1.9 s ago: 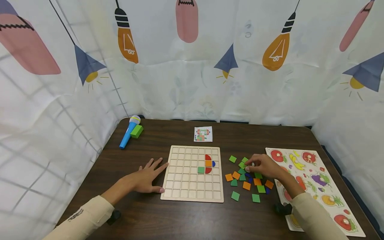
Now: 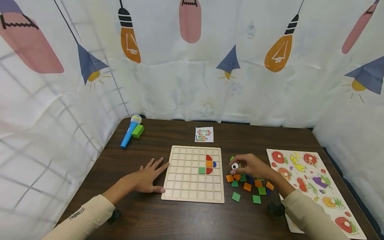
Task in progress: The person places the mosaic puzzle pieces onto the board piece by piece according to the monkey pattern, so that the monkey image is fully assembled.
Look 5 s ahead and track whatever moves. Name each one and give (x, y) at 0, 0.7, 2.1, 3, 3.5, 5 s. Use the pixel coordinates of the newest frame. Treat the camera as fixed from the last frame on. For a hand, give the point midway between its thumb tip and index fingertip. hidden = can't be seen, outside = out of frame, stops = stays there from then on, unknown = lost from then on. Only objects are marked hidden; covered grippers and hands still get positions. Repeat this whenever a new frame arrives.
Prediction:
round white eye piece: (235, 166) (214, 164) (202, 164) stops
light green square tile: (232, 159) (232, 159) (232, 159) (232, 159) (234, 160) (216, 156)
right hand: (226, 171) (207, 166) (195, 165) (221, 156) (230, 161) (210, 158)

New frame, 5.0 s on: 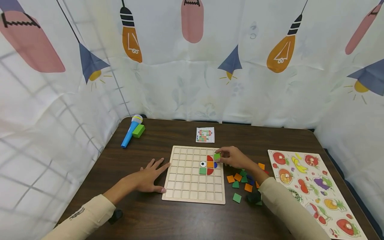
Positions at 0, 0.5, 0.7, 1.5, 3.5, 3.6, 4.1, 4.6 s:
light green square tile: (217, 157) (205, 156) stops
light green square tile: (247, 161) (247, 161) (247, 161) hidden (213, 153) (209, 153) (198, 156) (196, 157)
right hand: (211, 158) (198, 158) (197, 158) (223, 155) (206, 155) (203, 155) (192, 157) (190, 158)

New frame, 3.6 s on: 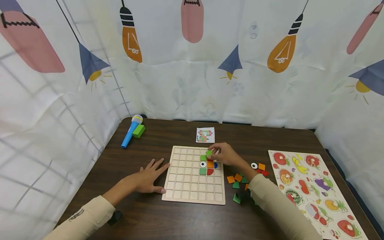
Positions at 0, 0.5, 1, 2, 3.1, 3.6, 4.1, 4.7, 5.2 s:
light green square tile: (209, 153) (198, 156) stops
light green square tile: (243, 167) (243, 167) (243, 167) (243, 167) (244, 167) (233, 158) (209, 156) (192, 156) (189, 156)
right hand: (203, 155) (192, 158) (190, 159) (232, 163) (237, 167) (225, 160) (202, 158) (185, 157) (182, 159)

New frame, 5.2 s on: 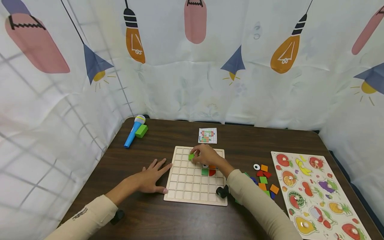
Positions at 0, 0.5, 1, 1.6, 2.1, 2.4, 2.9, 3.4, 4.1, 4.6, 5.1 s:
red quarter-circle tile: (260, 174) (260, 174) (260, 174) (260, 174) (260, 174) (260, 173) (259, 171) (259, 172) (244, 160) (207, 153) (190, 153)
right hand: (184, 159) (185, 159) (196, 156) (235, 166) (254, 174) (255, 174) (254, 174) (254, 175) (235, 164) (198, 157) (182, 154)

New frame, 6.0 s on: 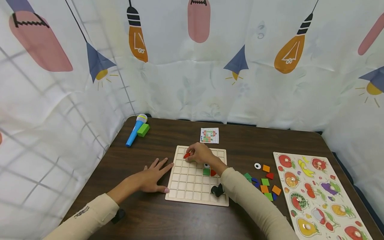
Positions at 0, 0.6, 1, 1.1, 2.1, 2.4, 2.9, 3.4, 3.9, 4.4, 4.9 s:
orange square tile: (235, 181) (235, 181) (235, 181) (235, 181) (235, 181) (235, 180) (234, 180) (233, 176) (213, 167) (199, 163) (189, 163)
right hand: (180, 158) (181, 158) (184, 156) (187, 156) (230, 179) (229, 183) (227, 183) (224, 179) (204, 170) (191, 165) (183, 165)

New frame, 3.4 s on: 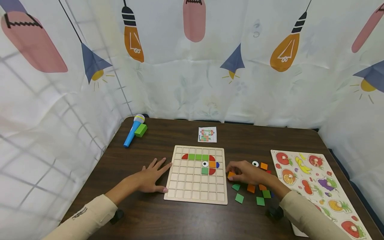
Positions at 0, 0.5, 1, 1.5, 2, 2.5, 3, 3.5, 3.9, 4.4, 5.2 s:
orange square tile: (231, 175) (211, 166) (196, 162) (187, 163) (184, 162) stops
blue semicircle tile: (253, 178) (253, 178) (253, 178) (253, 178) (253, 178) (253, 178) (253, 178) (253, 178) (253, 178) (253, 177) (248, 170)
right hand: (222, 178) (202, 170) (189, 165) (181, 165) (177, 164) (178, 165) (186, 163) (228, 171) (245, 177) (246, 179) (241, 172)

